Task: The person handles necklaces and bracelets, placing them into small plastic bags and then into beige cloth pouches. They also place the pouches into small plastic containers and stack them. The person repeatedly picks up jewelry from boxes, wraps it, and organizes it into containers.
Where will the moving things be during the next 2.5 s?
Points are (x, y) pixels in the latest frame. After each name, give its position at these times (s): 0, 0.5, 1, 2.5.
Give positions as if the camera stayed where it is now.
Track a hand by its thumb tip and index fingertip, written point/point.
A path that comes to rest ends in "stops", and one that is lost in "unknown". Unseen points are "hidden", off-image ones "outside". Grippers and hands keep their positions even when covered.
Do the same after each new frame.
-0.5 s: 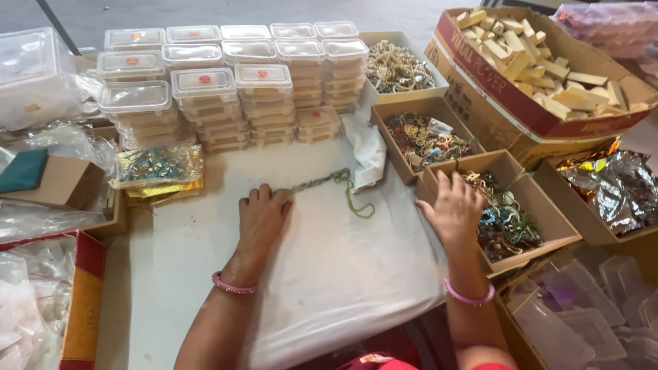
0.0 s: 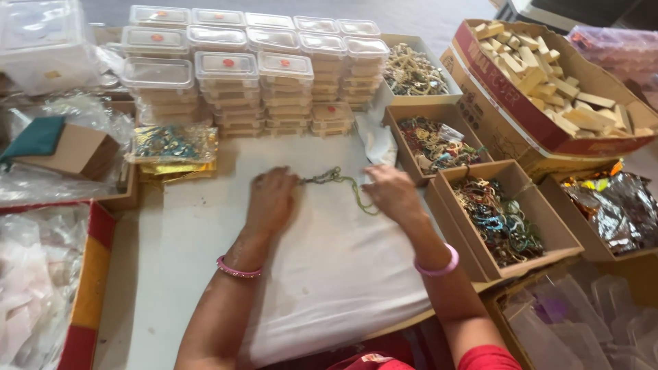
dark grey beaded necklace: (317, 179) (302, 192) stops
green beaded necklace: (359, 195) (353, 188) (356, 188) (421, 183)
left hand: (291, 191)/(293, 179) (280, 192)/(275, 181) (277, 181)/(267, 179) (268, 192)/(261, 190)
right hand: (362, 186)/(368, 167) (349, 161)/(349, 158) (363, 167)/(357, 163) (361, 160)/(354, 154)

